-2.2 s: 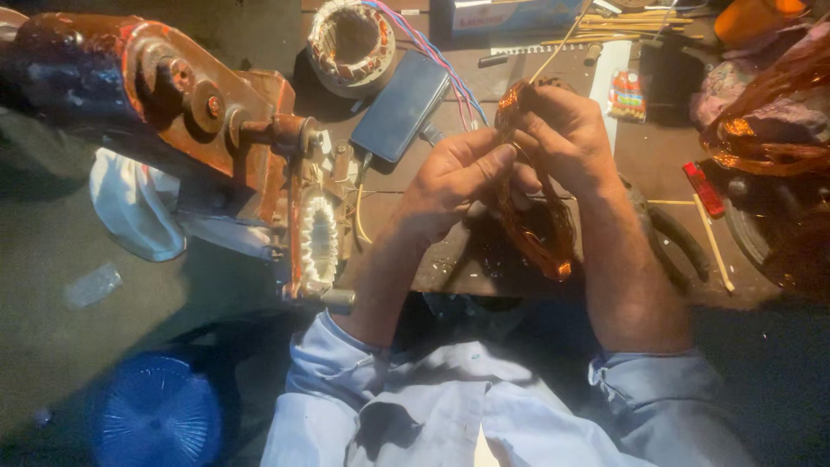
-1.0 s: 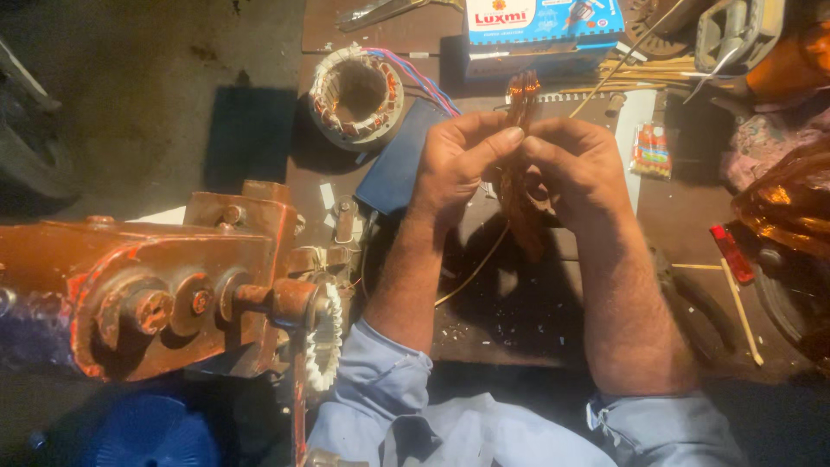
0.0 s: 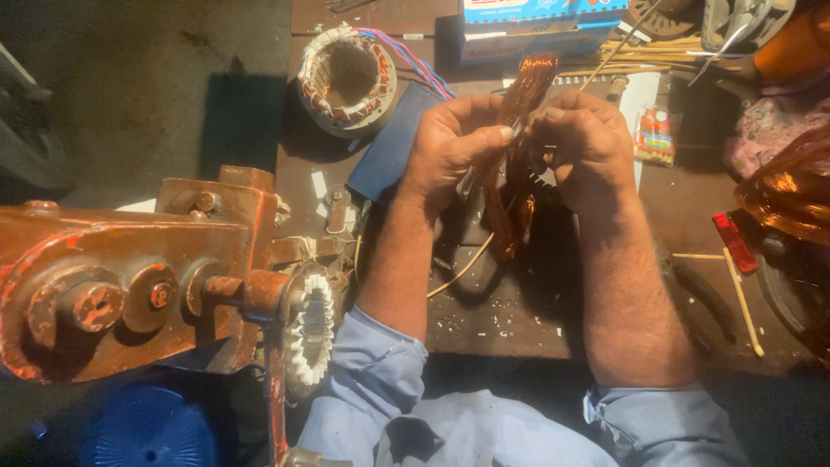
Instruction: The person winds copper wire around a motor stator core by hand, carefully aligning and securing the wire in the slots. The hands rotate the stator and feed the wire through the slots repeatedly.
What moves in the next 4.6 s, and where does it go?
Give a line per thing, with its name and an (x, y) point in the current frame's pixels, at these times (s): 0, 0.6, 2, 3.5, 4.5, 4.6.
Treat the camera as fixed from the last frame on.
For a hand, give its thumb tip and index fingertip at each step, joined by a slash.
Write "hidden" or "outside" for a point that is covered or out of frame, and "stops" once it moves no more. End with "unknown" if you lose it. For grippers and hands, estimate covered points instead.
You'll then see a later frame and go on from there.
right hand: (558, 111)/(545, 116) (580, 112)/(568, 112) (565, 114)/(547, 107) (543, 118)/(543, 117) (555, 119)/(550, 117) (556, 121)/(554, 118)

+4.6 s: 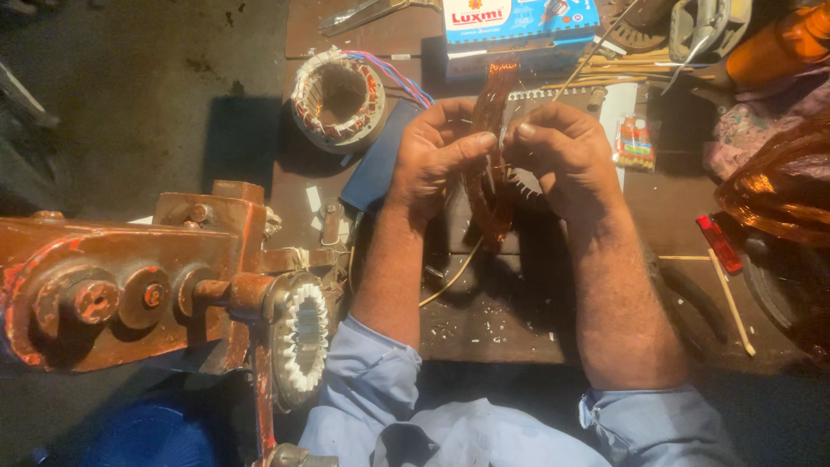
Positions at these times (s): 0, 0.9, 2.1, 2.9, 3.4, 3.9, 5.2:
left hand: (485, 140)/(482, 109) (492, 139)/(487, 107) (495, 143)/(486, 100) (504, 155)/(496, 108) (495, 146)/(493, 105) (486, 138)/(483, 103) (487, 135)/(481, 91)
right hand: (529, 132)/(527, 130) (535, 116)/(530, 117) (531, 118)/(526, 121) (537, 106)/(531, 102) (548, 107)/(538, 112) (561, 97)/(556, 103) (544, 111)/(539, 112)

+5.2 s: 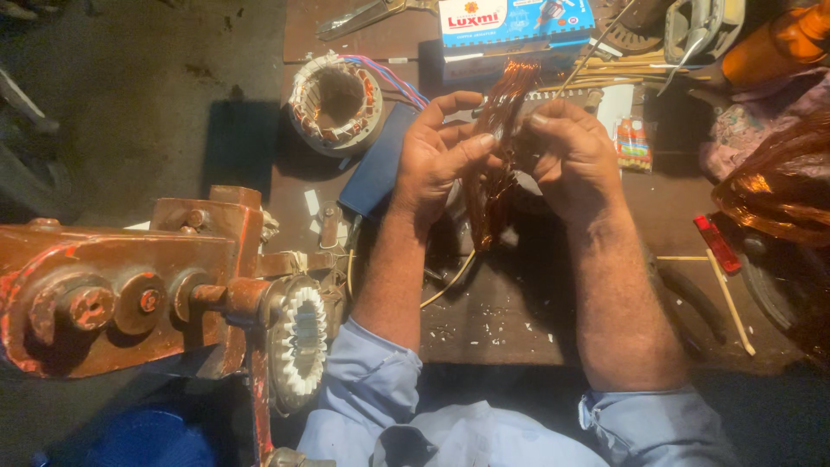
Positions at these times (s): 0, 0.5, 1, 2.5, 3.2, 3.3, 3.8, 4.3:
left hand: (487, 142)/(481, 98) (485, 138)/(472, 95) (477, 132)/(463, 90) (474, 127)/(461, 95) (477, 125)/(463, 94) (477, 126)/(463, 95) (476, 126)/(461, 95) (469, 124)/(451, 93)
right hand: (544, 118)/(538, 118) (530, 130)/(519, 120) (520, 141)/(518, 137) (563, 118)/(551, 117) (521, 137)/(516, 136) (530, 129)/(521, 131) (516, 139)/(512, 136) (538, 129)/(532, 129)

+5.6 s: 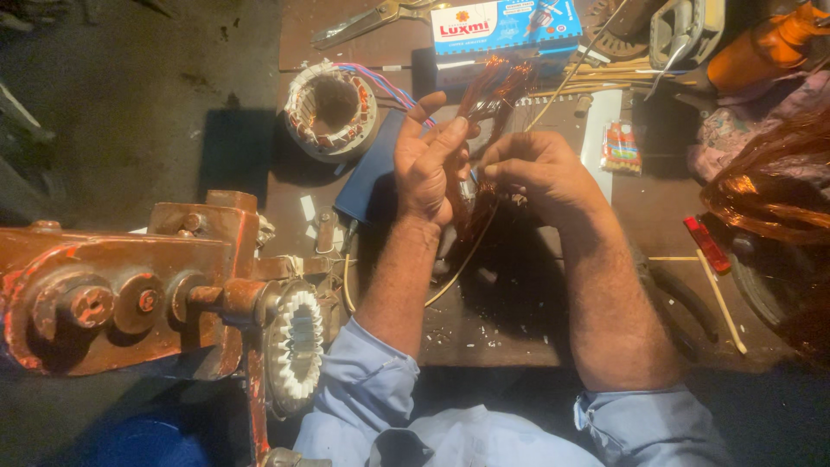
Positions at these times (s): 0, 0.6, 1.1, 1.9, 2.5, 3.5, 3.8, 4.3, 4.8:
copper wire coil: (481, 147) (486, 133) (498, 157) (497, 160) (502, 158) (501, 156) (499, 154) stops
left hand: (458, 124)/(440, 96) (459, 126)/(440, 94) (485, 140)/(478, 95) (475, 131)/(460, 97) (483, 136)/(469, 99) (491, 146)/(470, 96) (492, 148)/(471, 97) (479, 137)/(461, 93) (483, 139)/(467, 95)
right hand: (494, 172)/(491, 164) (542, 142)/(523, 132) (537, 124)/(528, 107) (561, 111)/(541, 113) (534, 113)/(536, 123) (530, 121)/(526, 123) (526, 128)/(520, 121) (530, 132)/(523, 132) (521, 133)/(518, 126)

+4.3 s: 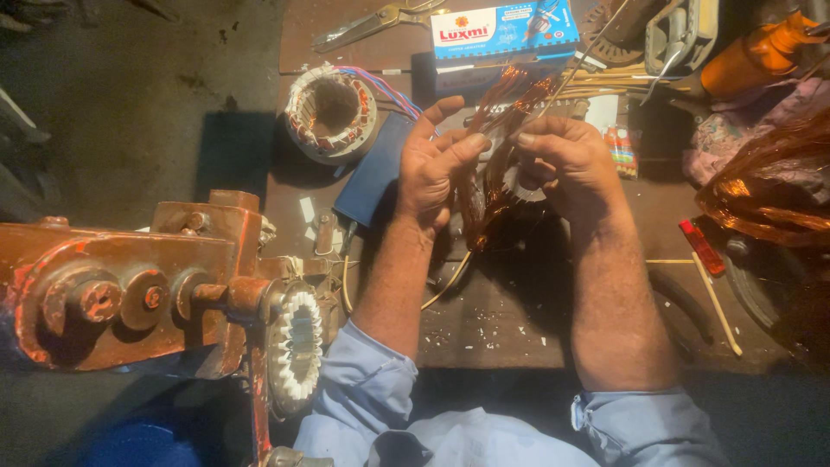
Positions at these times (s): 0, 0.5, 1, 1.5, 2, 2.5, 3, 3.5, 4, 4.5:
right hand: (528, 137)/(521, 137) (519, 138)/(516, 132) (536, 136)/(534, 136) (562, 117)/(548, 116) (533, 126)/(527, 123) (532, 135)/(534, 136) (555, 131)/(548, 135) (560, 133)/(558, 139) (553, 129)/(546, 124) (535, 142)/(530, 134)

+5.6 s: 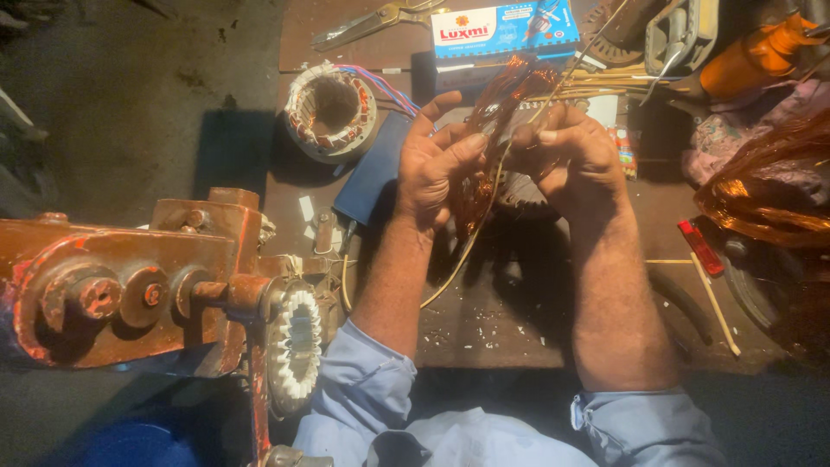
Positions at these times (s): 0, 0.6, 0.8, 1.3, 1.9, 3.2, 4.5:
right hand: (550, 133)/(547, 130) (542, 127)/(536, 122) (516, 158)/(518, 124) (490, 187)/(491, 146) (489, 186)/(483, 158) (520, 137)/(512, 135) (562, 114)/(543, 107)

